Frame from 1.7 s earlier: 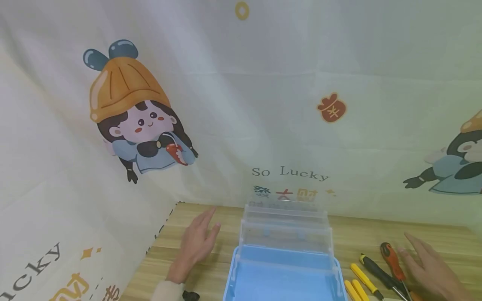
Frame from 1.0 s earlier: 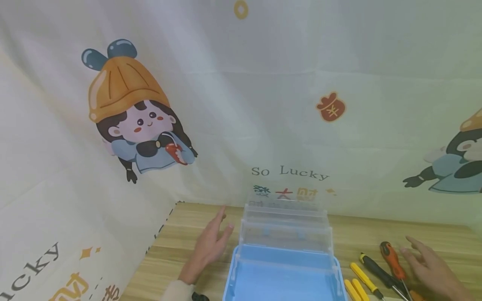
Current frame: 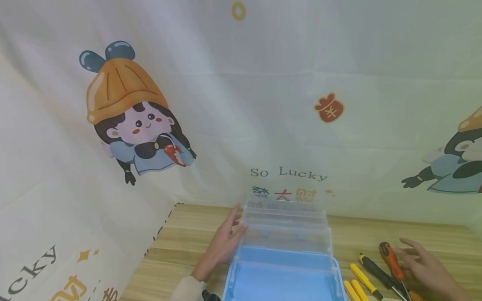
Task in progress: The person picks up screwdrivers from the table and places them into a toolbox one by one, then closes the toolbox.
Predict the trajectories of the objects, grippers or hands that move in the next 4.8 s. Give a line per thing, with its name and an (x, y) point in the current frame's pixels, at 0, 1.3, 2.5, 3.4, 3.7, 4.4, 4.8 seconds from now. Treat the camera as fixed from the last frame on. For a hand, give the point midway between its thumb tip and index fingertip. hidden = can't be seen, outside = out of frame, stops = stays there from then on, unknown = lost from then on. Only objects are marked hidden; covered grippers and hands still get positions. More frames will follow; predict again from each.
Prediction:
red-orange and black screwdriver: (395, 267) (395, 266) (395, 266) (395, 265) (397, 263) (396, 256) (394, 250)
right hand: (381, 236) (371, 239) (372, 242) (372, 243) (373, 242) (373, 235) (372, 229)

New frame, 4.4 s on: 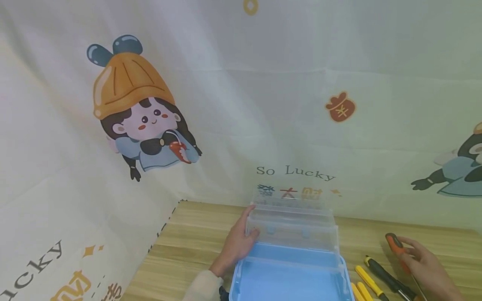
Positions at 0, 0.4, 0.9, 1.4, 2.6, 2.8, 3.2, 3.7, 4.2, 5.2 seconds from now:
red-orange and black screwdriver: (403, 258) (401, 253) (399, 245) (393, 240) (373, 231) (368, 230) (360, 231) (346, 233) (330, 236) (302, 247)
right hand: (379, 237) (378, 231) (376, 226) (372, 222) (352, 216) (348, 216) (341, 219) (328, 221) (311, 223) (285, 235)

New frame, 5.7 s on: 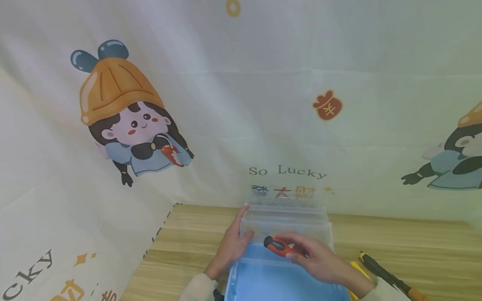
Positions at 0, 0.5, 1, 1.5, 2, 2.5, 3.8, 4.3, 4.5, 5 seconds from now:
red-orange and black screwdriver: (288, 251) (283, 256) (280, 262) (273, 276) (272, 287) (272, 292) (276, 296) (278, 299) stops
right hand: (271, 239) (266, 245) (262, 250) (258, 262) (256, 272) (256, 277) (260, 281) (262, 286) stops

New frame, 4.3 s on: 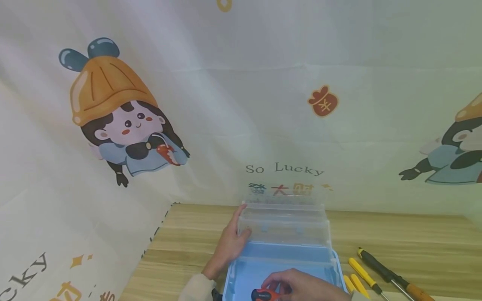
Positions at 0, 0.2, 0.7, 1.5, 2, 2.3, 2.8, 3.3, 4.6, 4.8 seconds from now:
right hand: (260, 284) (260, 285) (261, 286) (262, 285) (264, 283) (264, 282) (264, 280) (262, 280) (276, 285) (281, 281)

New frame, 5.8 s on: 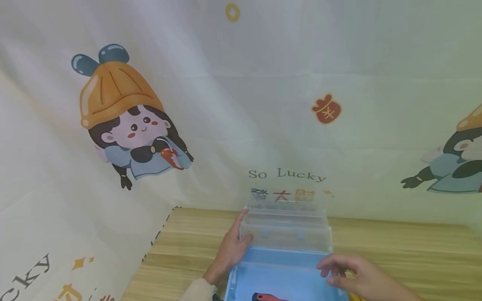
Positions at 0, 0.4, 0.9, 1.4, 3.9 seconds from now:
right hand: (313, 265) (326, 259) (346, 256) (364, 257) (395, 280)

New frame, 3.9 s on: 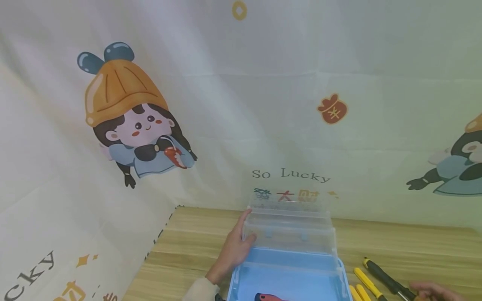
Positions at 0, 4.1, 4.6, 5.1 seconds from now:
orange-handled tool with long dark shaft: (414, 296) hidden hidden (413, 258)

